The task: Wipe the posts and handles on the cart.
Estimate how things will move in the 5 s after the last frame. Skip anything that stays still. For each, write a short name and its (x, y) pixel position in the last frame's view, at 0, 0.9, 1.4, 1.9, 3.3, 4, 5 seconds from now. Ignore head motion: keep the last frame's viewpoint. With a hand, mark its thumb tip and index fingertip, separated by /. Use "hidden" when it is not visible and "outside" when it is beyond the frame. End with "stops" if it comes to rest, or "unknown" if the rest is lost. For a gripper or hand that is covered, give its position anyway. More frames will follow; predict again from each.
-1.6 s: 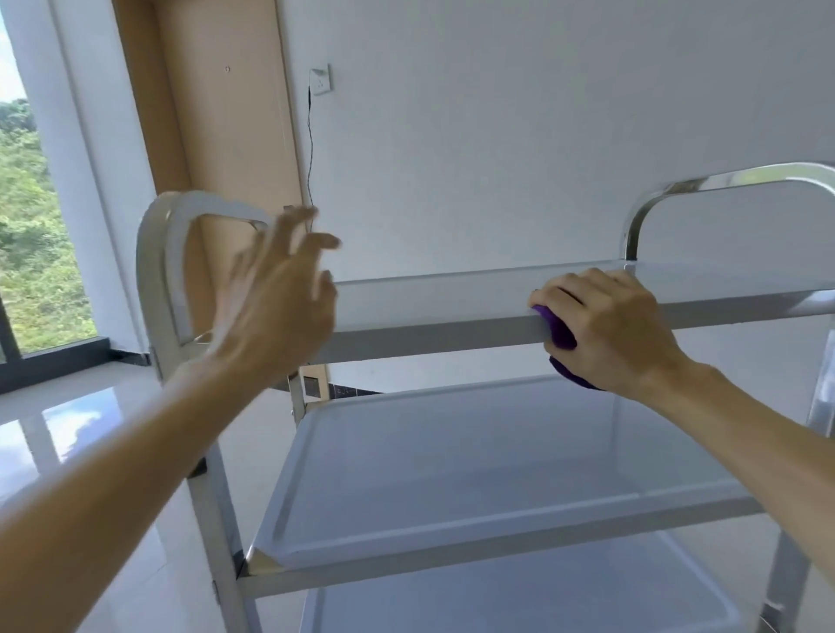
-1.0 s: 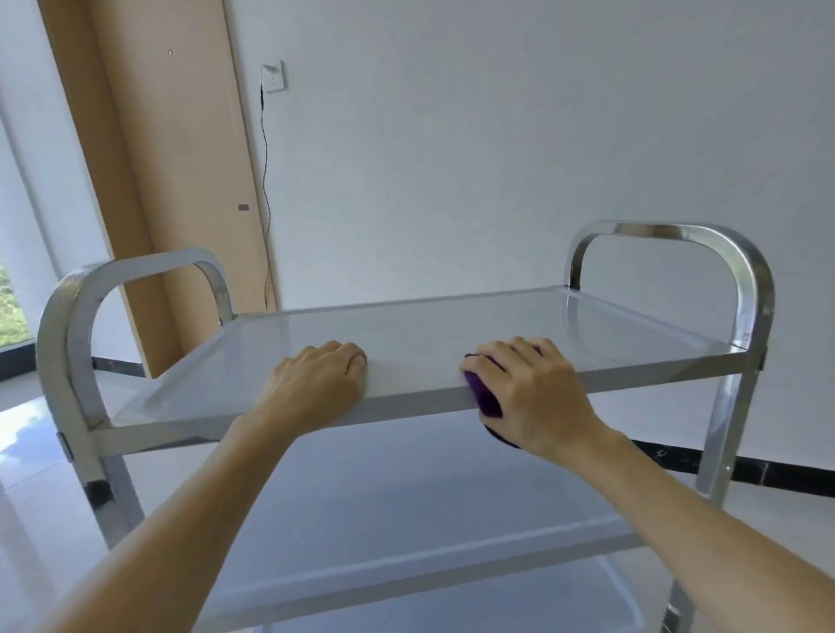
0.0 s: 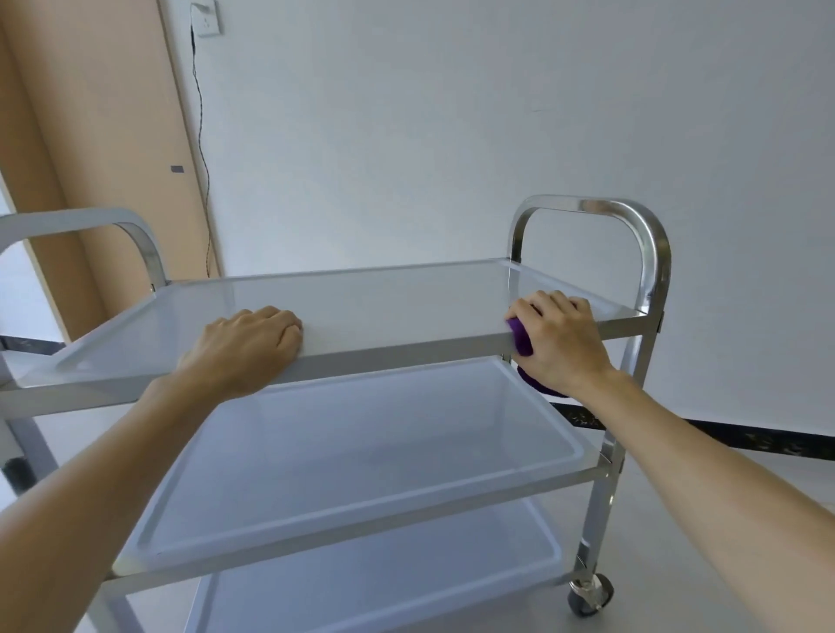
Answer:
purple towel: (526, 346) (555, 355) (609, 364) (626, 307) (578, 501) (601, 513) (639, 601)
left hand: (288, 322)/(298, 330) (415, 322)/(423, 331) (493, 326)/(501, 326) (492, 329)/(505, 316) (486, 324)/(500, 318) (504, 336)/(505, 342) (517, 591)/(524, 554)
right hand: (518, 352)/(519, 326) (554, 377)/(551, 335) (583, 334)/(589, 303) (618, 255)/(629, 212) (561, 464)/(586, 451) (591, 478)/(609, 460) (637, 570)/(656, 541)

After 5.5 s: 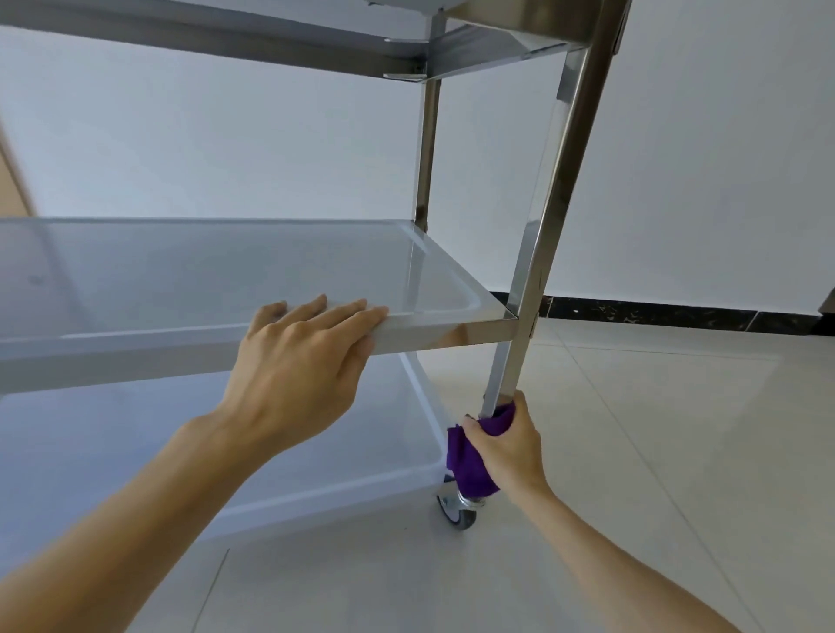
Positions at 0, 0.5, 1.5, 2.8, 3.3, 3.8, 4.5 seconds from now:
purple towel: (475, 453) (493, 391) (421, 455) (451, 454) (314, 504) (326, 490) (156, 538)
left hand: (363, 335)/(375, 311) (370, 338)/(385, 310) (254, 440)/(281, 424) (174, 586)/(190, 492) (212, 577)/(240, 495) (405, 527)/(377, 453) (186, 597)/(195, 502)
right hand: (460, 417)/(487, 400) (486, 348)/(513, 336) (395, 482)/(390, 415) (458, 490)/(439, 432) (295, 572)/(295, 459) (403, 471)/(397, 446) (375, 467)/(371, 460)

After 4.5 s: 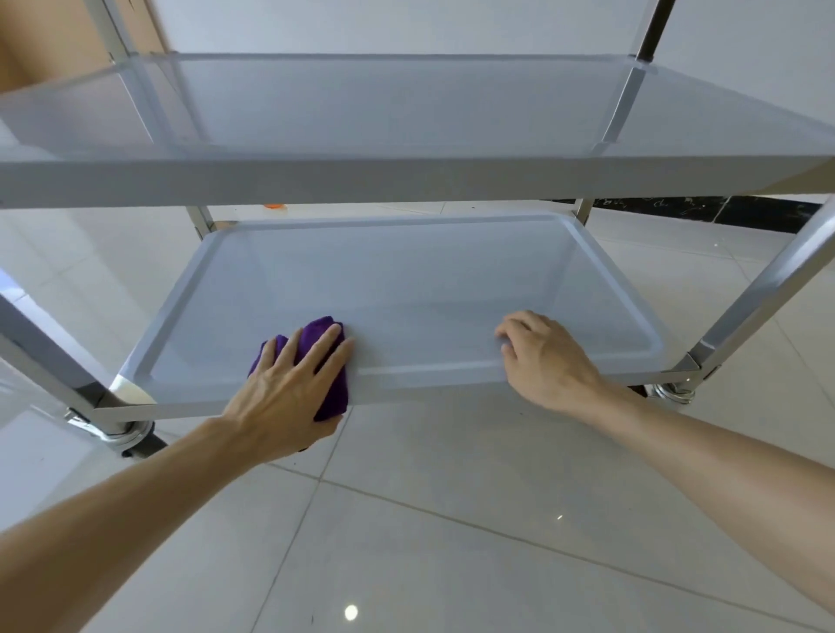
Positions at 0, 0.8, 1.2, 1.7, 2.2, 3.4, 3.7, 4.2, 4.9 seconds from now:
purple towel: (311, 368) (212, 384) (213, 372) (143, 414) outside outside (13, 156) (374, 151) (328, 177)
left hand: (335, 421)/(340, 345) (226, 431)/(233, 343) (237, 414)/(237, 332) (161, 437)/(159, 369) (11, 382)/outside outside (35, 211)/(3, 111) (363, 192)/(384, 105) (331, 237)/(318, 77)
right hand: (512, 345)/(505, 339) (438, 362)/(430, 341) (291, 364)/(295, 335) (268, 383)/(278, 357) (253, 377)/(283, 368) (145, 283)/(99, 261) (343, 204)/(362, 116) (383, 198)/(383, 84) (371, 184)/(351, 96)

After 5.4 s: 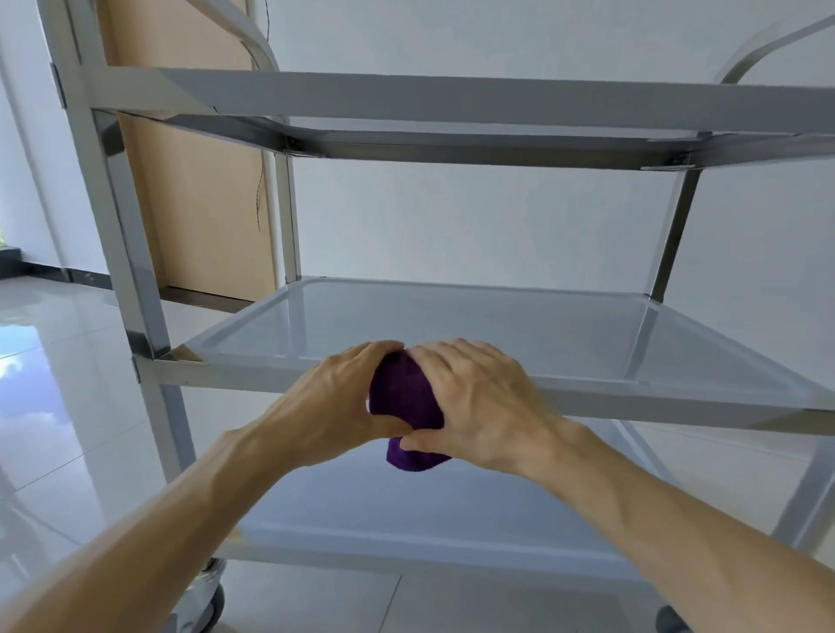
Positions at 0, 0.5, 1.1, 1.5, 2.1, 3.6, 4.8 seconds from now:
purple towel: (407, 405) (551, 403) (707, 407) (706, 405) (772, 337) (629, 107) (659, 154)
three-tier steel cart: (476, 337) (476, 337) (476, 337) (476, 337) (476, 337) (555, 220) (616, 193)
left hand: (420, 429)/(412, 343) (420, 401)/(415, 365) (482, 401)/(467, 366) (622, 413)/(614, 364) (628, 377)/(638, 342) (529, 95)/(519, 124) (589, 144)/(587, 152)
right hand: (396, 441)/(406, 350) (545, 440)/(553, 374) (690, 441)/(702, 378) (693, 439)/(705, 376) (749, 360)/(765, 279) (638, 69)/(618, 109) (663, 139)/(670, 150)

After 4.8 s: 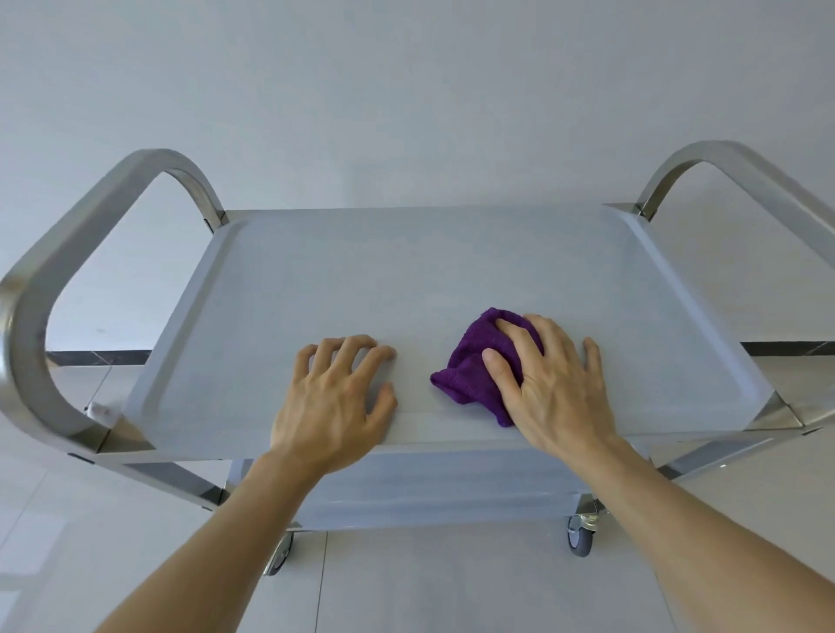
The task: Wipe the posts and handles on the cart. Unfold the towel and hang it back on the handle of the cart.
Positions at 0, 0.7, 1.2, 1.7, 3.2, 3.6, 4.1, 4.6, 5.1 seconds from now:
purple towel: (488, 365) (487, 291) (486, 288) (483, 245) outside outside outside outside outside
three-tier steel cart: (437, 392) (451, 318) (446, 307) (459, 260) stops
left hand: (380, 384)/(384, 359) (397, 301)/(399, 285) (399, 298)/(398, 281) (426, 237)/(431, 233) outside outside outside outside/(8, 25) outside
right hand: (492, 356)/(506, 326) (492, 281)/(504, 262) (492, 275)/(503, 259) (500, 226)/(495, 217) outside outside outside outside outside

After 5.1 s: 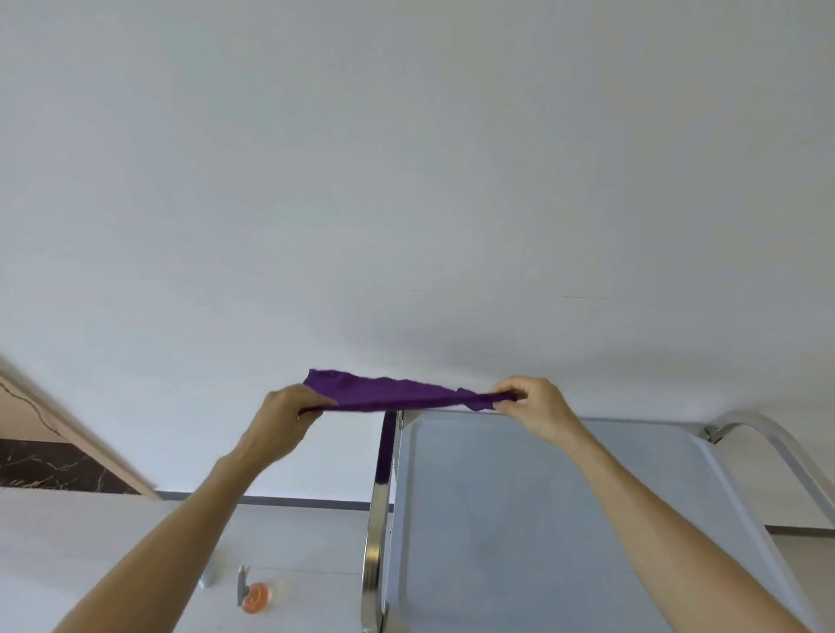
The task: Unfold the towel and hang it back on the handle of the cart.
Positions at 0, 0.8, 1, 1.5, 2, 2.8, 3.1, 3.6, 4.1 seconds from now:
purple towel: (398, 393) (383, 489) (383, 491) (382, 493) (386, 516) (388, 472) (383, 462) stops
left hand: (315, 415)/(333, 406) (363, 517)/(364, 507) (359, 519)/(360, 515) (358, 520)/(361, 514) (367, 527)/(366, 524) (385, 487)/(381, 447) (380, 487)/(383, 457) (385, 488)/(384, 444) (390, 480)/(394, 453)
right hand: (500, 408)/(490, 400) (393, 521)/(392, 506) (398, 518)/(395, 512) (400, 519)/(395, 519) (405, 498)/(399, 498) (401, 440)/(386, 445) (384, 421)/(373, 444) (401, 459)/(368, 472) (438, 459)/(422, 475)

